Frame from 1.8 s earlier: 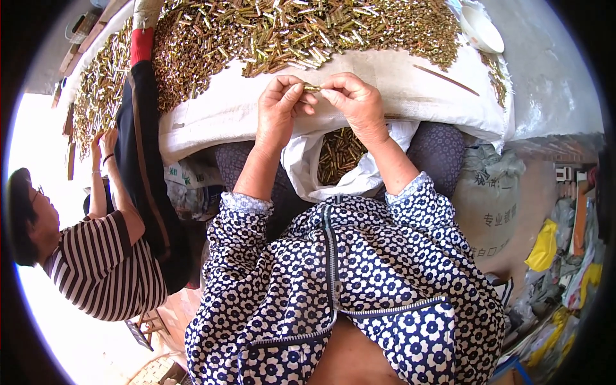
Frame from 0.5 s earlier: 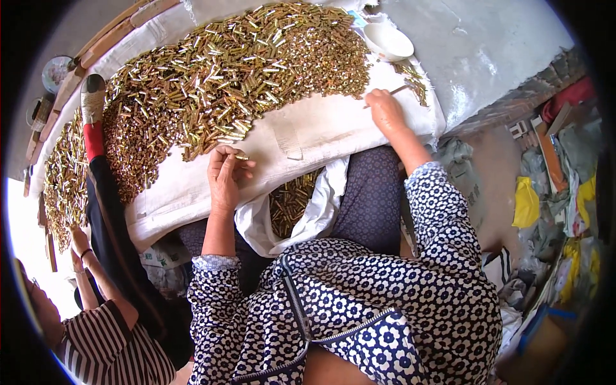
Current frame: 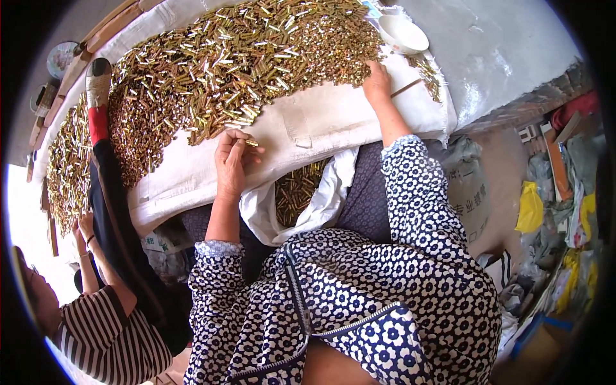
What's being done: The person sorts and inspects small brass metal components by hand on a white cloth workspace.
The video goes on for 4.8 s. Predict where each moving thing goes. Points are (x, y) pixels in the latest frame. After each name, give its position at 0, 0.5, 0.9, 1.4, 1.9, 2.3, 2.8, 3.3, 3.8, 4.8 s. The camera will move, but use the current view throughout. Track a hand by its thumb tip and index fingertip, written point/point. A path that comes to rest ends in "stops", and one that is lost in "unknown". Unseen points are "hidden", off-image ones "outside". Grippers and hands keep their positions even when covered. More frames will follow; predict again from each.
left hand: (241, 136)/(245, 136) (241, 134)/(245, 133) (239, 133)/(243, 132) (231, 136)/(236, 136) (233, 127)/(234, 125) (252, 139)/(251, 134) (259, 151)/(258, 148) (258, 148)/(256, 146) (279, 150)/(278, 148) (255, 144)/(255, 137)
right hand: (370, 79)/(367, 64) (322, 95)/(322, 78) (314, 89)/(309, 78) (303, 117)/(300, 114) (302, 122)/(301, 118) (287, 130)/(287, 127) (273, 145)/(272, 137) (271, 148)/(270, 142) (294, 133)/(290, 128) (278, 140)/(276, 135)

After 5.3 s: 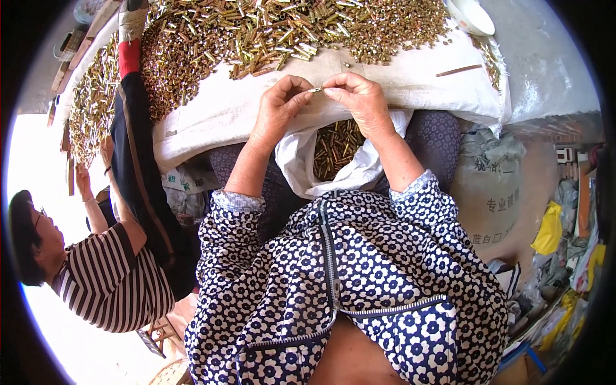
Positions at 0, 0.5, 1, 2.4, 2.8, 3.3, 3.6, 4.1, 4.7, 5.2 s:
left hand: (311, 94)/(309, 92) (319, 94)/(319, 90) (305, 81)/(308, 77) (307, 90)/(306, 86) (308, 90)/(309, 86) (321, 96)/(323, 93) (336, 98)/(339, 96) (319, 87)/(322, 87) (299, 63)/(301, 59) (298, 74)/(301, 67)
right hand: (327, 92)/(325, 87) (332, 99)/(328, 94) (349, 69)/(347, 61) (328, 89)/(325, 84) (330, 88)/(325, 85) (335, 97)/(334, 92) (353, 80)/(351, 71) (353, 65)/(351, 56) (347, 64)/(345, 57) (344, 69)/(341, 66)

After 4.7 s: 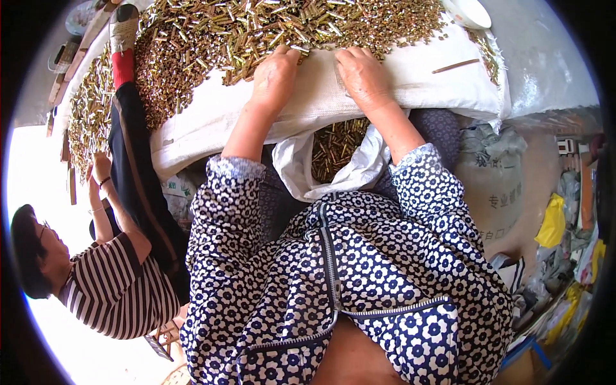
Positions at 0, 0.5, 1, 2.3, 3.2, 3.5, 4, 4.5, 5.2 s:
left hand: (293, 64)/(296, 60) (293, 76)/(296, 68) (289, 80)/(292, 77) (327, 93)/(324, 88) (325, 85)/(324, 82) (323, 84)/(323, 83) (332, 86)/(331, 84) (332, 87)/(332, 87) (332, 85)/(333, 79)
right hand: (342, 64)/(340, 57) (339, 69)/(336, 66) (322, 87)/(320, 81) (363, 66)/(363, 59) (346, 72)/(345, 68) (347, 74)/(346, 71) (348, 73)/(348, 71) (348, 75)/(349, 73) (352, 75)/(354, 73)

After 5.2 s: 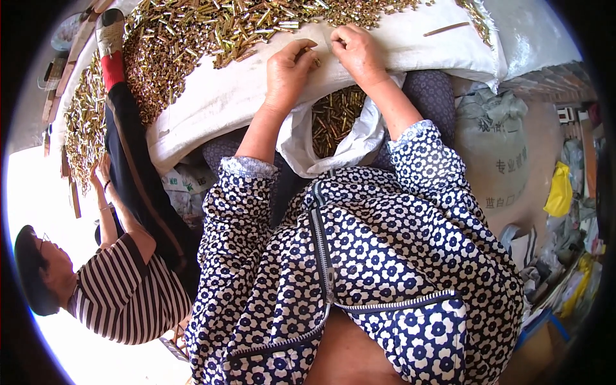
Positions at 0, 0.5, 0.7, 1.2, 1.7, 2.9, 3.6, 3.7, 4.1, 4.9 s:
brass tube sleeve: hidden hidden (304, 53) (317, 54) (313, 55) (298, 61) (289, 42) (256, 34) (289, 62) hidden
left hand: (313, 54)/(314, 47) (304, 58)/(302, 46) (307, 58)/(302, 50) (320, 63)/(313, 54) (314, 61)/(310, 55) (290, 63)/(288, 55) (282, 53)/(280, 43) (256, 47)/(249, 35) (283, 71)/(281, 62) (297, 90)/(296, 81)
right hand: (335, 41)/(336, 39) (337, 42)/(337, 39) (337, 41)/(338, 39) (326, 5)/(317, 5) outside (343, 52)/(340, 46) (346, 52)/(340, 46) (349, 52)/(344, 46) (346, 54)/(342, 49) (339, 55)/(333, 48)

